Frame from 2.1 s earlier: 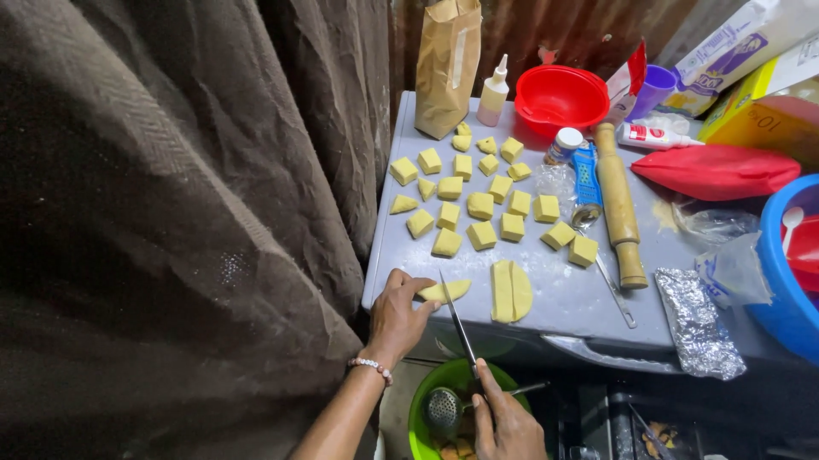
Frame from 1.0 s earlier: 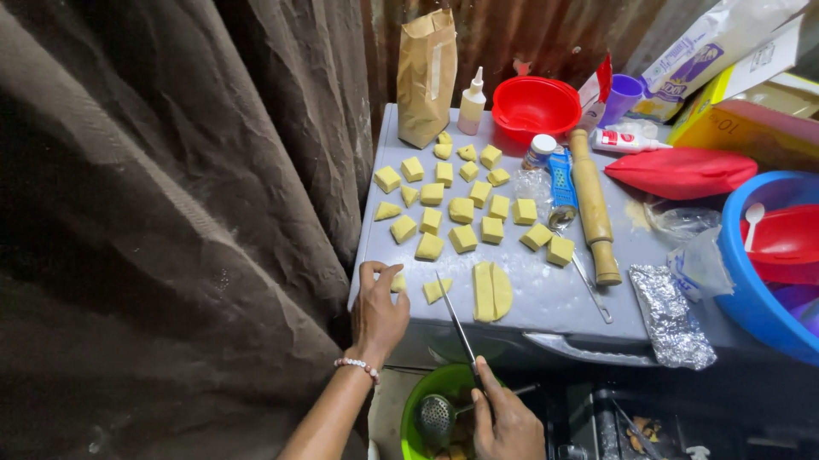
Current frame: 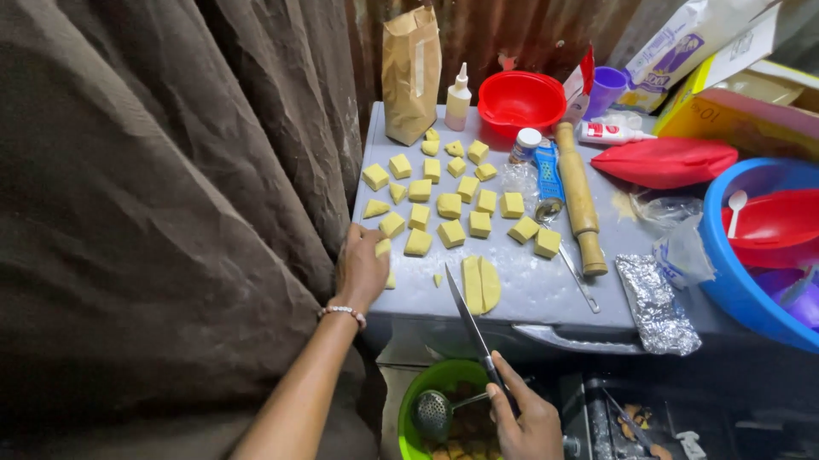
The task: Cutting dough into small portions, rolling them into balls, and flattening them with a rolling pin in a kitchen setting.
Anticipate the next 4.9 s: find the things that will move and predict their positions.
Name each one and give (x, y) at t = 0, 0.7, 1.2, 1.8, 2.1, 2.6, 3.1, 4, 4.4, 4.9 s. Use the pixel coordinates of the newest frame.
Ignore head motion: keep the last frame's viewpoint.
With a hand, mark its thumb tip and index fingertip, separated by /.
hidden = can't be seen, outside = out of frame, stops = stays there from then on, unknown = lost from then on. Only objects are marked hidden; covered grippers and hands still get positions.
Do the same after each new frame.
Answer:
kitchen knife with black handle: (479, 342) (515, 344) (522, 349) (489, 347) (467, 333) (471, 325) (463, 318) (480, 316) stops
straight dough strip: (472, 285) (472, 285) (472, 284) (453, 279) (447, 281) (447, 280) (447, 281) (453, 277) stops
left hand: (383, 252)/(383, 236) (448, 288)/(466, 292) (478, 307)/(457, 296) (440, 293)/(434, 286) (434, 300)/(424, 281) (438, 298)/(430, 282) (436, 300)/(429, 284) (444, 289)/(439, 271) (449, 289)/(441, 271) (453, 287)/(443, 270)
right hand: (494, 387)/(497, 352) (528, 397)/(538, 366) (534, 401)/(541, 372) (499, 402)/(503, 369) (486, 383)/(484, 348) (498, 378)/(492, 340) (488, 368)/(481, 329) (506, 364)/(501, 327) stops

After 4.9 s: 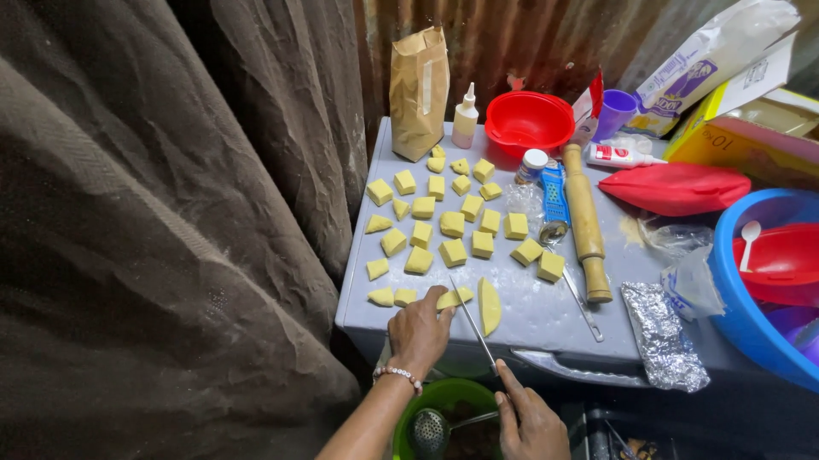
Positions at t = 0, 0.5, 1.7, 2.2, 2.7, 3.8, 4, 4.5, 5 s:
kitchen knife with black handle: (482, 340) (477, 336) (534, 379) (534, 387) (535, 394) (520, 349) (523, 360) (551, 359) (544, 349)
straight dough strip: (453, 298) (453, 299) (425, 291) stops
curved dough strip: (490, 307) (490, 307) (490, 307) (496, 303) (504, 310) (504, 311) (514, 309) stops
small dough wedge: hidden hidden hidden hidden hidden hidden (481, 312) (450, 278) (450, 278)
left hand: (452, 309)/(443, 291) (452, 309)/(443, 291) (466, 301)/(473, 303) (498, 301)/(485, 296) (489, 316)/(482, 307) (494, 320)/(489, 300) (485, 319)/(480, 302) (503, 307)/(495, 279) (514, 316)/(509, 296)
right hand: (501, 396)/(500, 359) (495, 391)/(493, 352) (548, 436)/(554, 404) unknown

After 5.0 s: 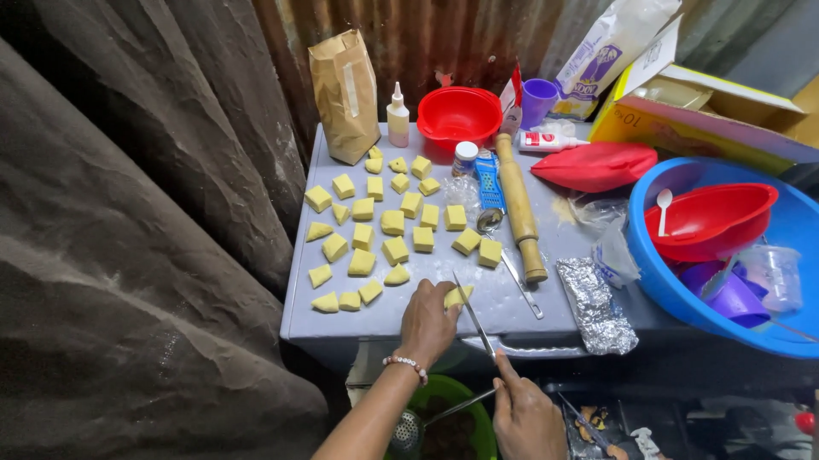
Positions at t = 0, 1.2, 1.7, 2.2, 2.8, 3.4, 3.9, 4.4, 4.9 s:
kitchen knife with black handle: (482, 333) (517, 349) hidden hidden (515, 213) (492, 205) stops
curved dough strip: (456, 296) (403, 281) stops
lump of dough scraps: (375, 153) (375, 153) (375, 153) (375, 153) (375, 153) (375, 153) (371, 154) (366, 137) (417, 226)
left hand: (457, 306)/(452, 287) (473, 300)/(463, 297) (413, 318)/(429, 316) (383, 294)/(379, 282) (369, 318)/(369, 311) (277, 279)/(284, 268) (289, 272)/(297, 259) (284, 266)/(295, 261) (288, 282)/(281, 265)
right hand: (498, 385)/(496, 349) (536, 411)/(539, 378) unknown

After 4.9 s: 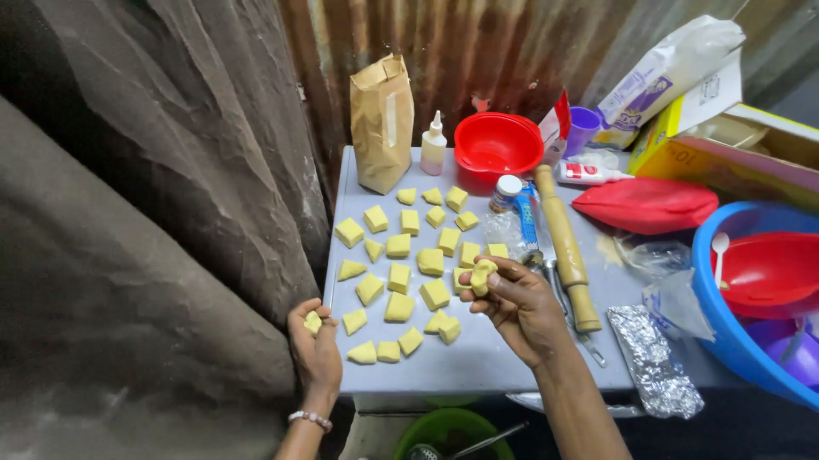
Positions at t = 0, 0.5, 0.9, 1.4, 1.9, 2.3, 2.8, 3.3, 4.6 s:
curved dough strip: (449, 330) (449, 330) (449, 330) (449, 330) (449, 330) (449, 330) (449, 330) (449, 330) (450, 357)
lump of dough scraps: (482, 276) (479, 376) (539, 429) outside outside outside outside outside (377, 433)
left hand: (328, 326)/(320, 307) (448, 354)/(482, 334) (536, 439)/(543, 422) outside outside outside/(541, 455) outside/(544, 429) outside/(513, 438) (381, 418)/(396, 409)
right hand: (488, 280)/(476, 263) (472, 407)/(483, 355) (544, 433)/(535, 420) (543, 450)/(539, 445) (591, 433)/outside outside/(531, 447) (572, 459)/(542, 435) outside/(499, 449) (451, 340)/(467, 317)

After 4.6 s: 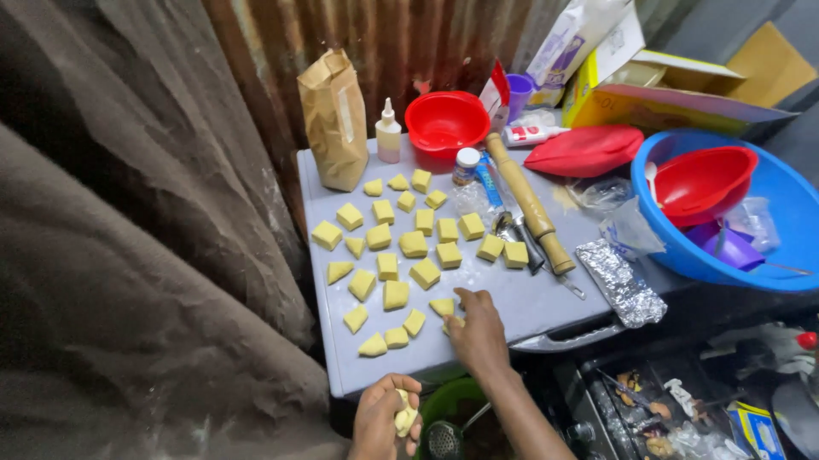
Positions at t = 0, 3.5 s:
small dough wedge: (442, 307) outside
left hand: (405, 398)/(417, 385) outside
right hand: (449, 310)/(458, 286) outside

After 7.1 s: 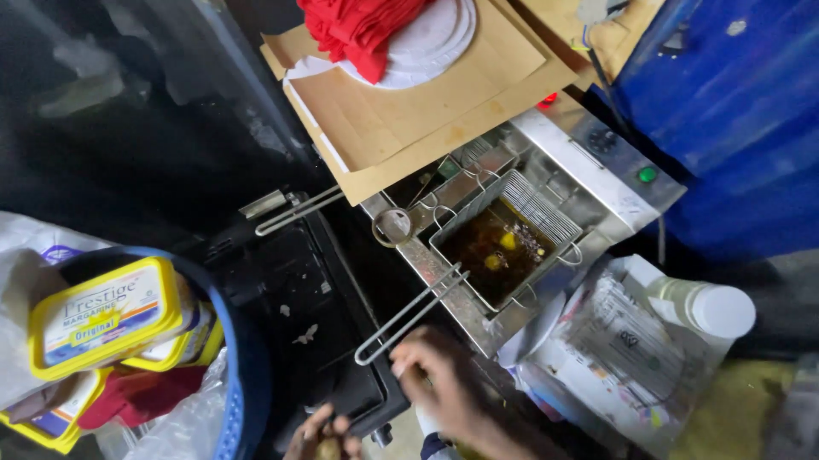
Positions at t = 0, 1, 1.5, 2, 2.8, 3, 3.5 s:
lump of dough scraps: (329, 448) (354, 430) (371, 418) (379, 413) (381, 420) stops
left hand: (315, 423)/(335, 400) (381, 402)/(397, 389) (364, 412)/(385, 409) (391, 417)/(398, 407) (391, 429)/(395, 398) (398, 431)/(388, 394) (385, 421)/(393, 396)
right hand: (405, 364)/(397, 357) (379, 368)/(393, 393) (379, 442)/(361, 392) (391, 412)/(381, 413) (396, 425)/(376, 396) (406, 409)/(396, 406) (402, 432)/(378, 399)

